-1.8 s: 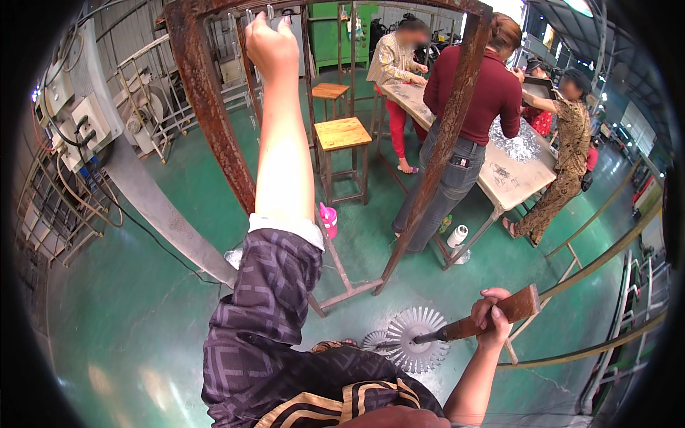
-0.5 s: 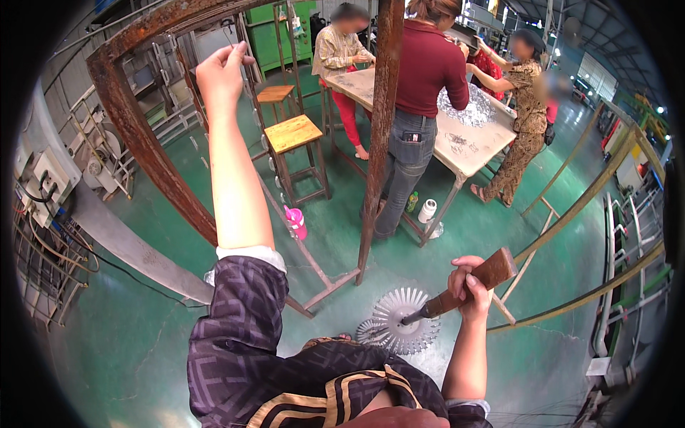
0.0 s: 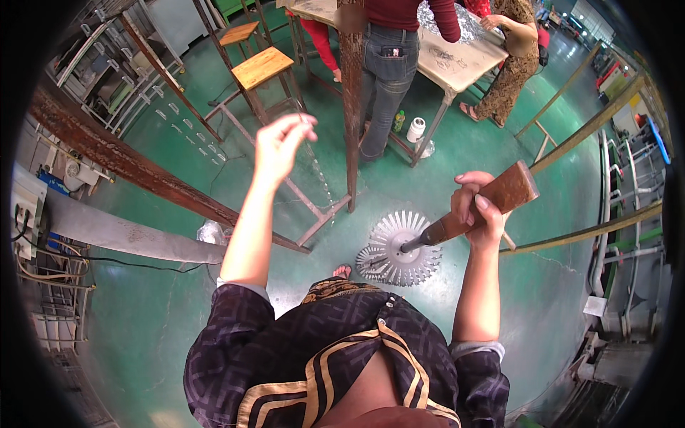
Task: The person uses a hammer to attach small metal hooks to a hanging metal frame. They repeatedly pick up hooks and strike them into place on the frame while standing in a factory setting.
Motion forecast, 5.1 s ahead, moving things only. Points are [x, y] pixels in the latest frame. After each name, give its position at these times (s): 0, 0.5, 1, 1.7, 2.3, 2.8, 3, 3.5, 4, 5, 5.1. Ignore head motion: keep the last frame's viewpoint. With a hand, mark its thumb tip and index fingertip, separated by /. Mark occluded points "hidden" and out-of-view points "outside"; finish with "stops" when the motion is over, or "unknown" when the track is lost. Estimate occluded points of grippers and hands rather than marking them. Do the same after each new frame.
spoked plating rack with copper handle: [408, 247] [410, 239] [407, 234] [393, 252] [394, 263] [400, 258] [401, 257] [407, 258] [406, 257] [399, 249] [398, 248]
wire string of metal parts: [318, 174] [354, 246] [371, 259] hidden hidden hidden hidden hidden hidden hidden hidden
wire string of metal parts: [193, 128] [193, 128] [193, 128] [193, 128] hidden hidden hidden [207, 91] [306, 162] [366, 260] [368, 260]
left hand: [307, 126]/[312, 121] [351, 236]/[353, 231] [360, 263]/[364, 259] [351, 218]/[354, 209] [118, 3]/[98, 13] outside/[109, 9] outside/[112, 1] outside [290, 109]/[298, 100] [358, 258]/[363, 255] [357, 259]/[362, 257]
right hand: [483, 201]/[459, 177] [481, 197]/[455, 172] [480, 203]/[450, 181] [484, 213]/[461, 192] [483, 218]/[463, 198] [481, 218]/[459, 196] [482, 217]/[461, 195] [483, 218]/[461, 194] [482, 218]/[454, 192] stops

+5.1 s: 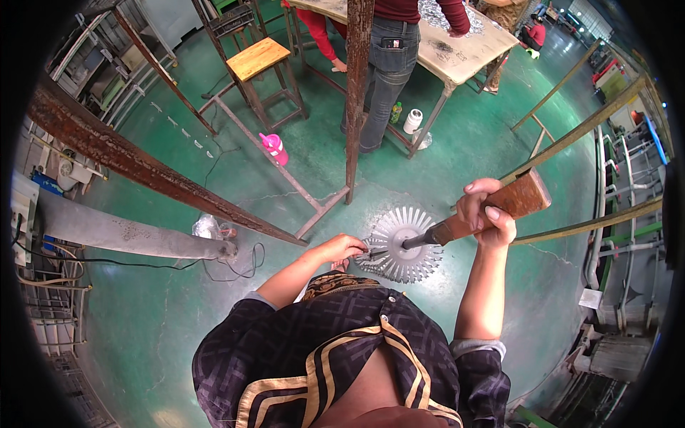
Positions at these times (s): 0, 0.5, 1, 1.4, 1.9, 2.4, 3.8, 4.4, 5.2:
spoked plating rack with copper handle: [408, 244] [408, 241] [404, 247] [399, 255] [405, 256] [418, 253] [397, 253] [393, 245] [388, 239]
wire string of metal parts: [180, 128] [180, 128] [180, 128] hidden hidden hidden [320, 214] [365, 249] [370, 256]
left hand: [358, 253]/[363, 251] [361, 253]/[367, 250] [352, 232]/[357, 224] [154, 31]/[142, 32] unknown

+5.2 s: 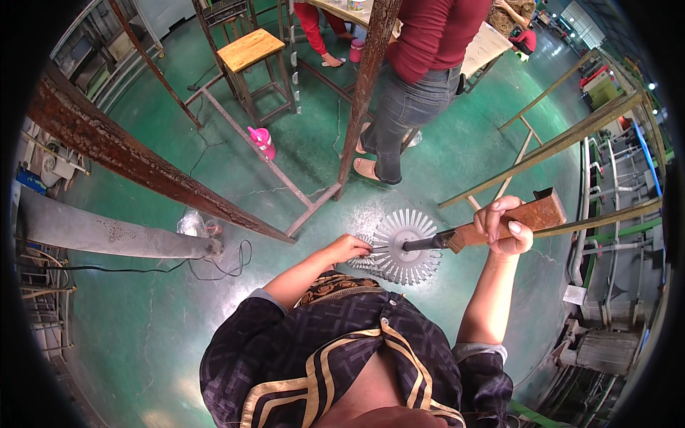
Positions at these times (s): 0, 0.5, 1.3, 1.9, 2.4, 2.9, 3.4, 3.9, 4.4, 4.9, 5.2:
spoked plating rack with copper handle: [409, 245] [423, 247] [444, 258] [440, 257] [437, 249] [429, 255] [453, 279] [483, 302] [526, 325] [550, 346] [567, 354]
wire string of metal parts: hidden hidden hidden [308, 10] [310, 7] [269, 17] [321, 32] [318, 78] [405, 233] [460, 276] [477, 298]
left hand: [366, 254]/[372, 249] [359, 242]/[363, 235] outside unknown
right hand: [519, 228]/[495, 203] [515, 229]/[489, 205] [505, 235]/[480, 208] [503, 241]/[481, 209] [501, 232]/[479, 207] [508, 226]/[488, 206] [540, 239]/[523, 218] [578, 268]/[565, 244] [620, 302]/[614, 276] [634, 332]/[634, 307] [631, 351]/[631, 328]

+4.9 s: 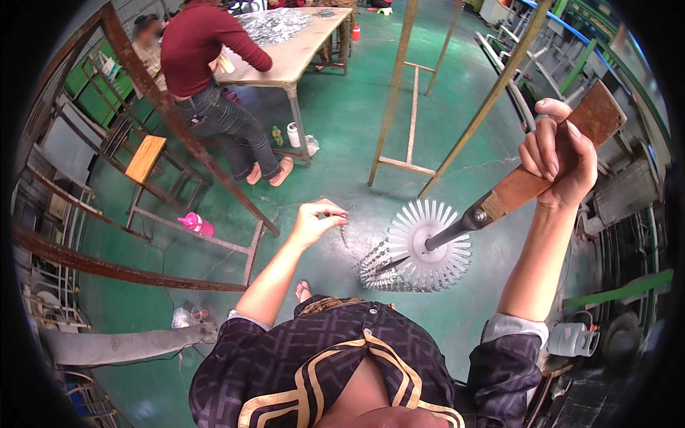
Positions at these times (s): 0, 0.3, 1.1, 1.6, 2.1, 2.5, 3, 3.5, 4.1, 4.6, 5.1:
spoked plating rack with copper handle: [432, 244] [481, 238] [526, 186] [538, 183] [562, 151] [566, 131] [559, 108] [548, 86] [528, 59] [507, 33] [483, 14]
wire string of metal parts: [344, 233] [390, 242] hidden hidden hidden hidden hidden hidden hidden hidden hidden
left hand: [342, 222]/[343, 215] [394, 236]/[398, 230] [445, 212]/[450, 207] [367, 222]/[362, 219] [413, 203]/[408, 203] [417, 193]/[415, 195] [465, 154]/[463, 154] [471, 158]/[469, 159] [464, 93]/[462, 94] [458, 85]/[458, 86] [448, 62]/[448, 64]
right hand: [578, 129]/[537, 101] [608, 159]/[573, 130] [620, 170]/[603, 147] [622, 167]/[614, 153] [614, 128]/[607, 119] [606, 111]/[600, 104] [593, 89]/[587, 83] [573, 63]/[568, 59] [550, 39]/[546, 36] [523, 18]/[519, 16] [495, 0]/outside

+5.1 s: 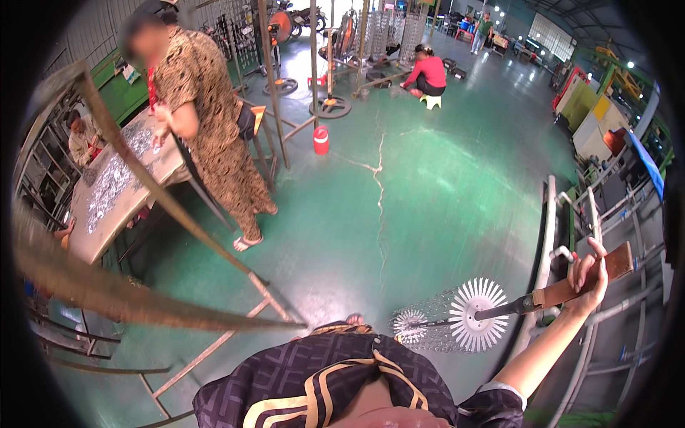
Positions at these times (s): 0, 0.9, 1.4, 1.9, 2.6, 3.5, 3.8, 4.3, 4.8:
spoked plating rack with copper handle: [481, 315] [451, 108] [424, 79] [405, 60] [395, 56] [386, 60] [391, 58] [398, 55] [393, 46]
left hand: [305, 341]/[301, 346] [376, 52]/[379, 72] [368, 13]/[372, 30] [359, 11]/[367, 20] [376, 34]/[379, 38] [368, 21]/[369, 22] [372, 12]/[376, 7] [396, 37]/[400, 36] [355, 161]/[353, 165]
right hand: [605, 261]/[593, 237] [499, 60]/[489, 57] [466, 38]/[459, 37] [437, 24]/[430, 24] [418, 19]/[412, 19] [411, 21]/[404, 21] [412, 22]/[406, 22] [422, 23]/[417, 23] [412, 18]/[406, 19]

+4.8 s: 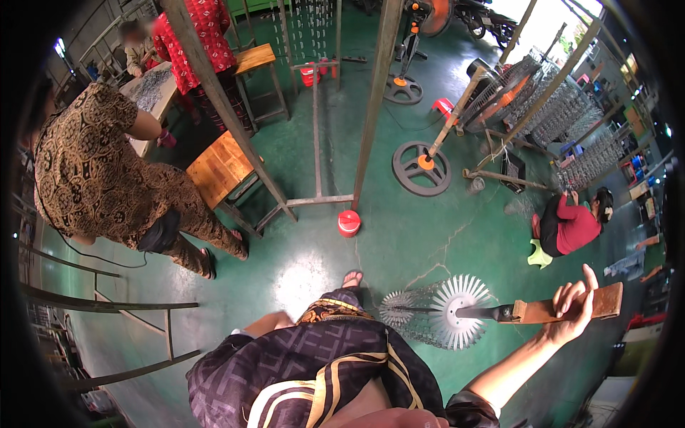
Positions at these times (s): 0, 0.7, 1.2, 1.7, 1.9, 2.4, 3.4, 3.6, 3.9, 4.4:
spoked plating rack with copper handle: [462, 312] [459, 138] [447, 78] [415, 51] [402, 44] [378, 31] [363, 15] [362, 14] [363, 14] [369, 13]
left hand: [291, 329]/[291, 328] [335, 237]/[334, 240] [347, 238]/[346, 240] [348, 235]/[348, 238] [339, 215]/[341, 218] [332, 210]/[334, 214] [335, 134]/[336, 140] [313, 108]/[314, 112] [293, 26]/[291, 26] outside
right hand: [593, 293]/[587, 264] [549, 101]/[532, 88] [485, 30]/[475, 25] outside outside outside outside outside stops

